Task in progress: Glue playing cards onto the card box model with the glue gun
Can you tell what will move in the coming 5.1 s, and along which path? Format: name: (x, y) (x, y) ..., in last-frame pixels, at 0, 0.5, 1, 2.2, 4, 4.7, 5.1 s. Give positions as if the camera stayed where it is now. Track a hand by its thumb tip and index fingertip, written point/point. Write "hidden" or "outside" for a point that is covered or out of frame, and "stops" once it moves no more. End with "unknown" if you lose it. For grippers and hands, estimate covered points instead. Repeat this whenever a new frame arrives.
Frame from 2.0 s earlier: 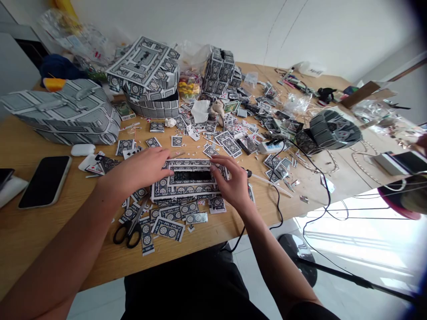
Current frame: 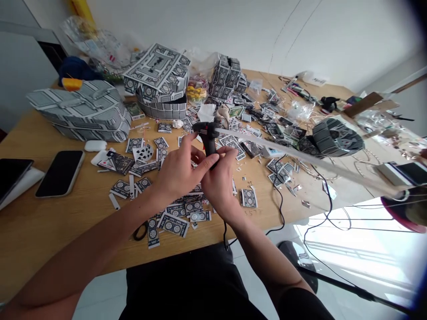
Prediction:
black hot glue gun: (208, 133) (150, 106) (116, 153) (112, 157) (130, 164) stops
slotted rectangular playing-card box: (205, 178) (205, 178) (197, 178) (209, 166) hidden (201, 173) (201, 172)
left hand: (216, 158)/(201, 136) (167, 118)/(167, 120) (127, 156)/(141, 156) (113, 160)/(125, 165) (131, 170)/(136, 180) stops
right hand: (203, 156)/(214, 151) (183, 174)/(191, 163) (179, 207)/(180, 183) (189, 142)/(195, 158) unknown

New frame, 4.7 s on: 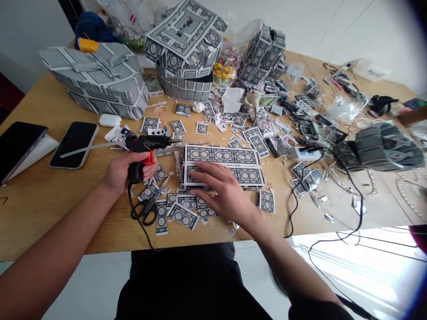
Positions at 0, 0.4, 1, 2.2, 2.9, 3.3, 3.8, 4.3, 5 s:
black hot glue gun: (145, 147) (144, 148) (146, 148) (160, 137) (156, 160) (153, 140) (150, 144) (151, 147) (148, 148)
slotted rectangular playing-card box: (223, 167) (222, 166) (221, 165) (230, 165) (227, 171) (227, 173) (224, 172) (221, 173) (221, 177)
left hand: (150, 154)/(154, 165) (149, 155)/(154, 164) (150, 154)/(156, 165) (168, 138)/(172, 149) (165, 164)/(168, 176) (162, 151)/(161, 162) (151, 152)/(155, 163) (155, 155)/(157, 166) (152, 157)/(154, 166)
right hand: (192, 190)/(187, 176) (189, 190)/(182, 178) (200, 191)/(191, 182) (281, 153)/(266, 157) (262, 181)/(272, 167) (255, 180)/(255, 170) (203, 193)/(195, 189) (200, 196)/(191, 194) (195, 193)/(191, 194)

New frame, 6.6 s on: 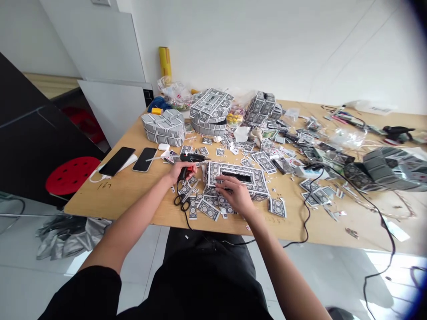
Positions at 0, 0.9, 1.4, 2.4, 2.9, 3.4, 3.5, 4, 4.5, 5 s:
slotted rectangular playing-card box: (237, 180) (235, 175) (230, 173) (231, 175) stops
left hand: (196, 164)/(200, 164) (199, 166)/(198, 174) stops
right hand: (216, 188)/(216, 190) (229, 191)/(225, 179) (233, 172)/(227, 167) (227, 170)/(223, 168) (227, 170)/(222, 168) (232, 171)/(228, 169) (233, 175)/(230, 177) (229, 187)/(227, 180) stops

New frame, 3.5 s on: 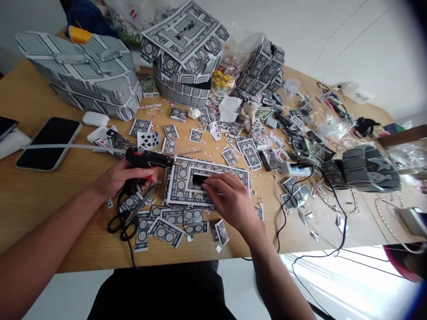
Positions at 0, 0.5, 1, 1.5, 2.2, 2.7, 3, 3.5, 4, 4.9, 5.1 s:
slotted rectangular playing-card box: (207, 184) (208, 184) (209, 183) (209, 182) (207, 182) (210, 184) (211, 185) (211, 185) (208, 185) (215, 180) (220, 178)
right hand: (207, 185)/(202, 185) (199, 202)/(197, 188) (202, 200)/(200, 186) (199, 204)/(195, 190) (205, 204)/(203, 190) (226, 208)/(226, 190) (231, 213)/(235, 185) (231, 189)/(245, 169) (232, 181)/(237, 174) (241, 181)/(246, 170) (245, 180)/(251, 171)

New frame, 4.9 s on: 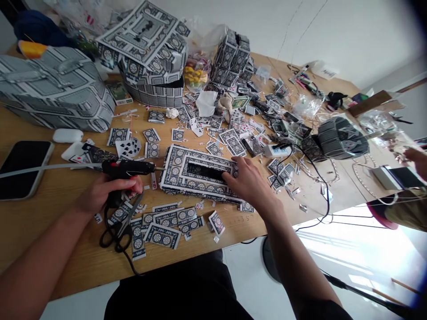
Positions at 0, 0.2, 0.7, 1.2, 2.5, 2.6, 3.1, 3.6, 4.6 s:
black hot glue gun: (126, 169) (124, 168) (114, 164) (120, 170) (112, 165) (111, 165) (86, 191) (159, 193) (212, 180)
slotted rectangular playing-card box: (202, 175) (207, 172) (212, 165) (209, 169) (208, 161) (210, 157) (220, 153) stops
small stack of cut playing cards: (217, 224) (217, 224) (217, 224) (217, 224) (217, 224) (217, 224) (217, 224) (217, 224) (243, 216)
left hand: (135, 181)/(136, 189) (133, 180)/(134, 190) (122, 175)/(125, 187) (127, 183)/(131, 193) (124, 177)/(126, 181) (122, 175)/(118, 182) (95, 201)/(101, 200) (166, 204)/(160, 214) (215, 190)/(197, 195)
right hand: (226, 172)/(231, 160) (230, 170)/(235, 160) (234, 167)/(240, 168) (229, 172)/(235, 172) (211, 182)/(210, 170) (212, 178)/(212, 167) (205, 219)/(206, 210) (229, 191)/(227, 183) (244, 221)/(240, 221)

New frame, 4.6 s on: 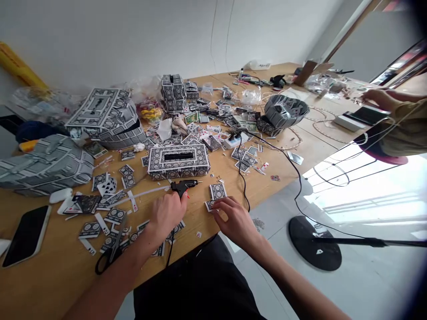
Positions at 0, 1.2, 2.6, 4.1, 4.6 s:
black hot glue gun: (183, 187) (171, 189) (223, 167) (210, 168) (210, 168)
small stack of cut playing cards: (211, 205) (136, 233) (79, 222) (143, 228) (143, 227)
left hand: (185, 194)/(175, 204) (152, 236)/(153, 218) (91, 211)/(88, 206) (147, 227)/(149, 214) (148, 224)/(150, 213)
right hand: (214, 209)/(212, 211) (141, 250)/(129, 222) (236, 173)/(236, 171) (207, 196)/(216, 200) (176, 191)/(181, 197)

